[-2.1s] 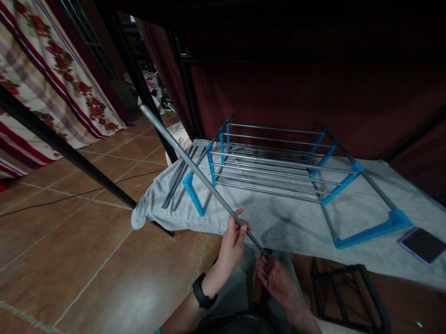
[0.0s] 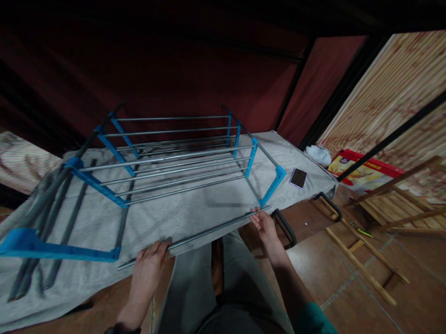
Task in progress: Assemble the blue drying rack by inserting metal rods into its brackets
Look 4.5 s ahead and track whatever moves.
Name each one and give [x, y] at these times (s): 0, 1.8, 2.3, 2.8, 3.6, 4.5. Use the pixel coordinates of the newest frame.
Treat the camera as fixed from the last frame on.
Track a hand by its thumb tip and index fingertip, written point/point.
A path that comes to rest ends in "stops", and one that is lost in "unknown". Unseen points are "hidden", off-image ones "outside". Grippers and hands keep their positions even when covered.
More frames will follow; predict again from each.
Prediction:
gray metal rod: [207, 231] [198, 223] [200, 212] [196, 208] [197, 209] [193, 206]
left hand: [165, 251]/[170, 244] [123, 270]/[117, 270] [130, 240]/[126, 240] [138, 225]/[135, 225] [141, 226]/[138, 227] [146, 223]/[141, 224]
right hand: [258, 211]/[259, 212] [249, 192]/[255, 191] unknown

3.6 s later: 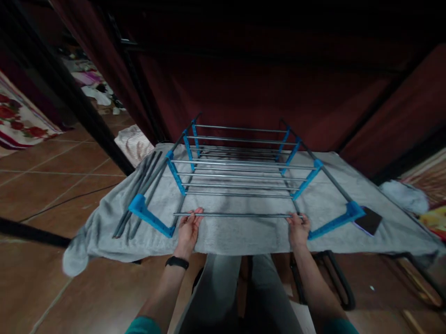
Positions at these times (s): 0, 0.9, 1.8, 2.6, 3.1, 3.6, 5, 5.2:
gray metal rod: [241, 215] [238, 211] [240, 211] [240, 211] [239, 211] [238, 212] [233, 207] [233, 203]

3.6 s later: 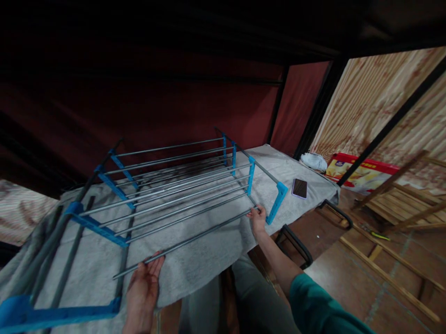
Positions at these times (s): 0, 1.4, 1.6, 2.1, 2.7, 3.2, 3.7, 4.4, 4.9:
gray metal rod: [201, 235] [187, 236] [190, 230] [176, 229] [147, 227] [168, 212] [216, 219] [194, 239] [203, 236]
left hand: [147, 263]/[149, 262] [130, 254]/[132, 251] [130, 249]/[131, 245] [134, 241]/[129, 234] [163, 238]/[159, 227] [172, 235]/[171, 221] [183, 247]/[193, 230] [175, 257]/[185, 241] [159, 265]/[163, 256]

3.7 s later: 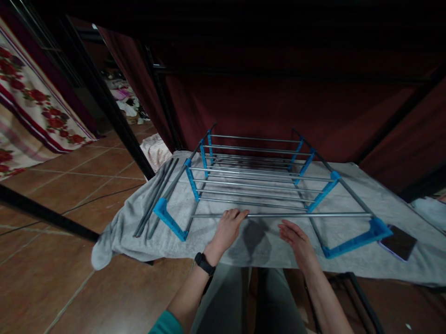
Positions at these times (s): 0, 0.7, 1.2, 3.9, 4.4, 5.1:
gray metal rod: [275, 215] [245, 221] [253, 223] [252, 227] stops
left hand: [239, 222]/[251, 213] [228, 226]/[237, 219] [216, 225]/[218, 219] [200, 219]/[194, 218] stops
right hand: [286, 228]/[285, 224] [287, 225]/[289, 225] [301, 225]/[303, 227] unknown

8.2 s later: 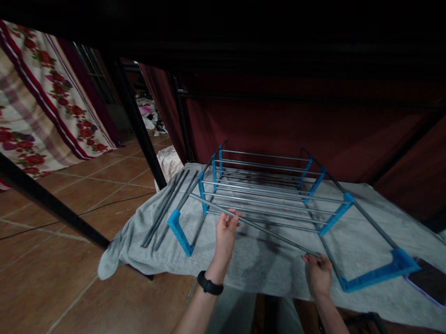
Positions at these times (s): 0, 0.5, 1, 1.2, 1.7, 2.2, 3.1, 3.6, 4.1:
gray metal rod: [251, 224] [241, 216] [235, 213] [234, 213] [233, 213] [235, 215] [239, 221] stops
left hand: [239, 216]/[236, 212] [245, 217]/[242, 212] [248, 220]/[246, 215] [249, 220]/[246, 216] [252, 220]/[245, 219] [240, 214]/[236, 210] [213, 204]/[213, 200] [205, 202]/[206, 199] [212, 204]/[212, 201]
right hand: [310, 255]/[317, 254] [301, 252]/[303, 251] [293, 254]/[293, 247] [293, 255]/[294, 249] [292, 254]/[291, 251] [294, 255]/[291, 249] [303, 257]/[304, 253] [301, 257]/[301, 252] [302, 256]/[301, 251]

